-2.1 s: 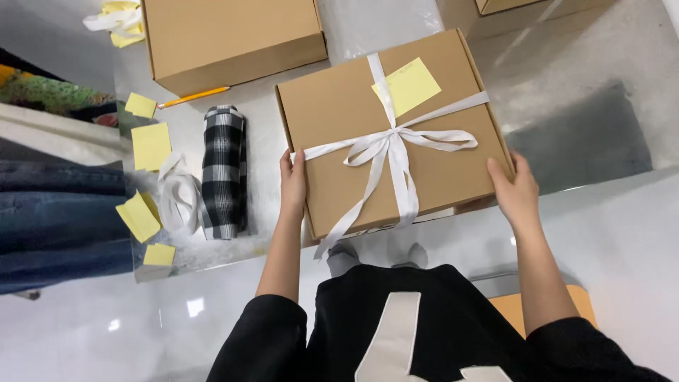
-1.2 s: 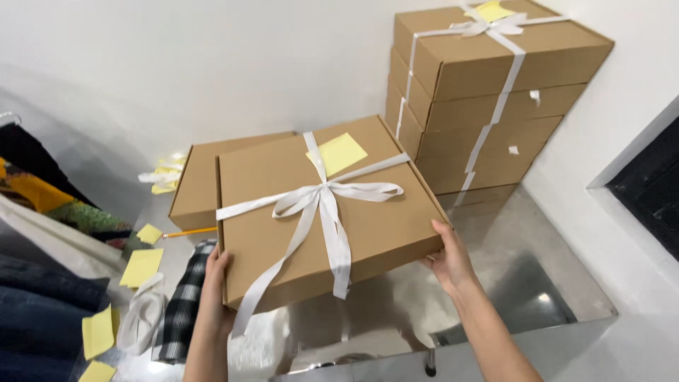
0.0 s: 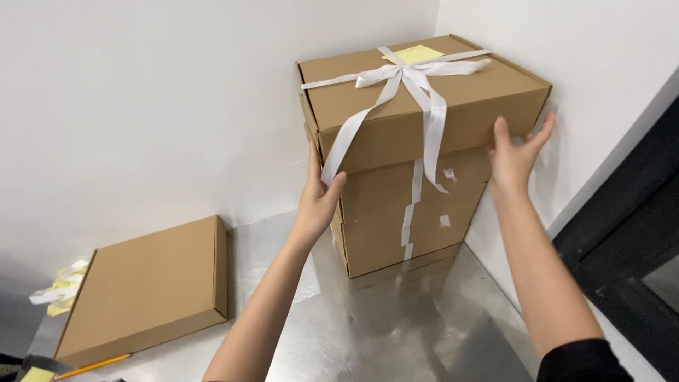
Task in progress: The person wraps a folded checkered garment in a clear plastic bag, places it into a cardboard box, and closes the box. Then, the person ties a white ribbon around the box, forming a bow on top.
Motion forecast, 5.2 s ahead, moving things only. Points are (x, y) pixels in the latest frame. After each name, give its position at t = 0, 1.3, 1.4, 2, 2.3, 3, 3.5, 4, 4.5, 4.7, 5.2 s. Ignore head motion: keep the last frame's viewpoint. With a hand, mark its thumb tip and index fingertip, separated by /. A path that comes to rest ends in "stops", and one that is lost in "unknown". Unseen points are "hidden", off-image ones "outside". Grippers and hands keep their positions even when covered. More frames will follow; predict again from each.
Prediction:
clear plastic bag: (265, 260) (265, 260) (265, 260) (265, 260) (273, 258) (300, 317) (312, 349) (288, 354) (301, 371) (302, 376) outside
left hand: (344, 178)/(308, 144) outside outside (240, 369)/(218, 345) (239, 368)/(220, 338) (278, 362)/(286, 375) outside outside outside outside outside
right hand: (497, 110)/(555, 109) (336, 359)/(331, 340) (320, 364)/(313, 345) (241, 331)/(243, 310) (248, 336)/(255, 310) outside outside (351, 327)/(352, 299) outside outside outside

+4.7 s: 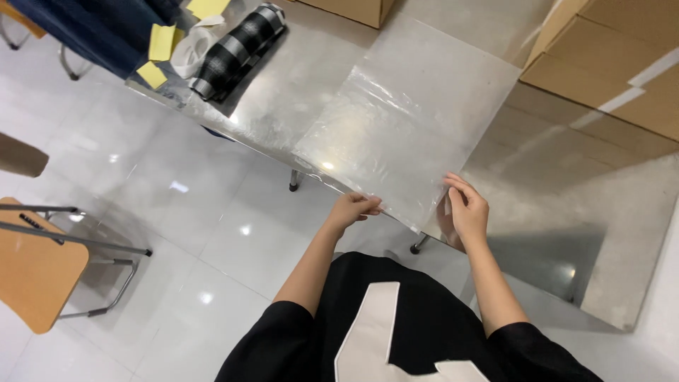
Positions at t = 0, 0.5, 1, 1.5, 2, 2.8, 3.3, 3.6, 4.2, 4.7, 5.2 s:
clear plastic bag: (408, 122) (398, 128) (379, 140) (381, 137) (380, 138) (381, 139) (369, 133) (374, 110) (390, 68) (334, 69) (295, 82)
left hand: (381, 201)/(374, 204) (367, 213)/(365, 218) (376, 251)/(373, 252) (382, 241)/(373, 251) (281, 167)/(275, 178) (322, 187)/(326, 178) (327, 156)/(335, 148) (327, 137)/(335, 128) (335, 119)/(342, 103) (306, 159)/(321, 116) (247, 80)/(226, 57)
right hand: (452, 191)/(445, 181) (409, 241)/(400, 255) (385, 254)/(377, 255) (390, 253)/(383, 252) (419, 251)/(416, 255) (442, 249)/(436, 251) (355, 162)/(370, 151) (380, 125)/(410, 103) (379, 114)/(398, 97) (310, 166)/(316, 155) (279, 159)/(275, 162)

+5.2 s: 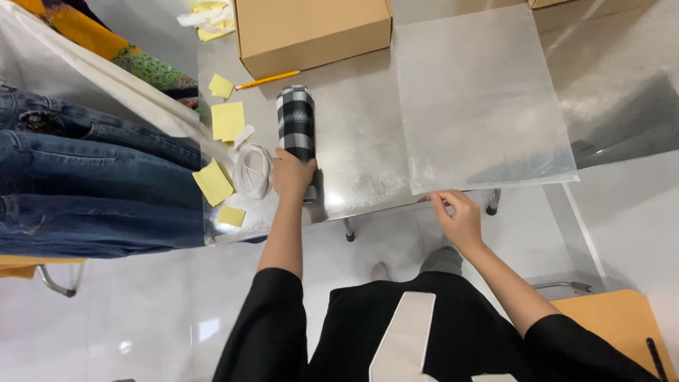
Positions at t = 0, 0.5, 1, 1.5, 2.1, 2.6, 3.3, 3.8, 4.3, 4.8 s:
clear plastic bag: (483, 101) (483, 101) (483, 101) (497, 89) (506, 96) (541, 86) (578, 91) (545, 99) (570, 106) (533, 105)
rolled black-and-white checkered garment: (297, 136) (397, 127) (482, 169) (601, 196) (612, 196) (605, 176) (590, 195) (541, 155) (513, 121) (521, 125)
left hand: (314, 161)/(281, 154) (388, 131)/(379, 130) (470, 207)/(456, 164) (446, 196)/(447, 173) (446, 180)/(444, 181) (479, 168)/(477, 166) (528, 176)/(535, 175) (483, 197)/(493, 192) (507, 197)/(514, 201) (481, 183)/(457, 192)
right hand: (430, 195)/(426, 200) (433, 152)/(392, 157) (497, 154)/(468, 155) (638, 167)/(601, 172) (597, 180)/(600, 169) (597, 183)/(603, 142) (572, 162)/(564, 155) (544, 146)/(542, 153) (505, 103)/(513, 115) (524, 136)/(520, 114)

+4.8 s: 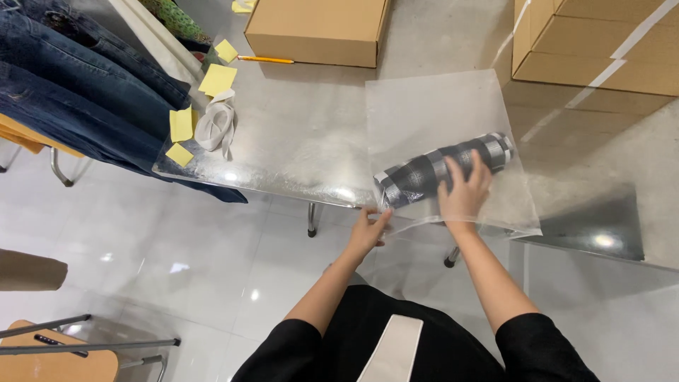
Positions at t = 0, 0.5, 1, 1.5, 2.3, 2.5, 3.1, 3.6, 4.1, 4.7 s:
clear plastic bag: (448, 152) (445, 151) (442, 144) (435, 143) (453, 155) (452, 147) (451, 143) (442, 144) (425, 147) (419, 151)
rolled black-and-white checkered garment: (443, 170) (438, 160) (432, 142) (437, 114) (445, 89) (439, 79) (435, 78) (435, 78) (435, 78) (428, 92)
left hand: (392, 209)/(379, 213) (390, 201)/(380, 196) (385, 182)/(372, 172) (366, 166)/(353, 150) (383, 142)/(380, 130) (378, 137)/(373, 127) (379, 146)/(368, 135) (378, 163)/(366, 143) (356, 178)/(348, 157) (397, 115)/(391, 92)
right hand: (446, 183)/(448, 160) (437, 202)/(432, 171) (412, 180)/(408, 150) (406, 149)/(402, 122) (436, 116)/(441, 94) (429, 104)/(435, 83) (415, 133)/(419, 122) (492, 216)/(498, 198) (501, 181)/(500, 167) (435, 98)/(445, 83)

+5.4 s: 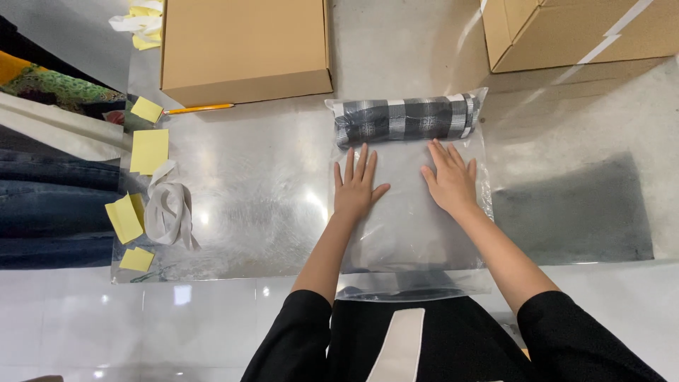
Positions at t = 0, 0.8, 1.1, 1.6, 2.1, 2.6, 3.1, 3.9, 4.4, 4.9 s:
clear plastic bag: (408, 196) (408, 196) (408, 196) (408, 196) (408, 196) (408, 196) (416, 187) (417, 185) stops
left hand: (390, 185)/(375, 153) (402, 167)/(374, 129) (398, 167)/(365, 131) (362, 182)/(345, 160) (350, 222)/(342, 199) (343, 245)/(345, 225) (326, 258)/(345, 246) (346, 264)/(343, 257) (357, 242)/(356, 239) (351, 242)/(351, 244)
right hand: (424, 166)/(429, 144) (418, 139)/(412, 127) (387, 154)/(380, 137) (462, 163)/(473, 144) (377, 248)/(374, 226) (436, 251)/(447, 228) (364, 275)/(355, 252) (347, 261)/(347, 255) (358, 241)/(358, 232) (353, 240)/(353, 240)

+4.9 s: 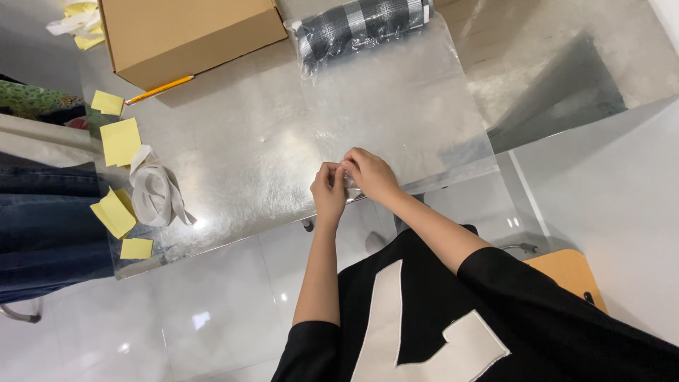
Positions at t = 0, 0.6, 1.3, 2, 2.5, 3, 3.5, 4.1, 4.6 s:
clear plastic bag: (395, 95) (392, 100) (391, 109) (384, 116) (384, 116) (386, 103) (364, 10) (381, 113) (385, 138)
rolled black-and-white checkered garment: (363, 29) (363, 29) (363, 29) (363, 29) (363, 29) (367, 37) (363, 9) (372, 79) (376, 106)
left hand: (343, 168)/(344, 171) (328, 164)/(334, 166) (313, 162)/(335, 166) (310, 138)/(305, 139) (314, 134)/(310, 140) (300, 100)/(302, 106) outside (317, 163)/(313, 178) (307, 180)/(304, 194)
right hand: (344, 163)/(345, 165) (404, 179)/(411, 185) (483, 148)/(483, 156) (457, 100)/(460, 99) (455, 97)/(458, 98) (472, 53)/(474, 60) outside (472, 130)/(470, 138) (472, 148)/(482, 150)

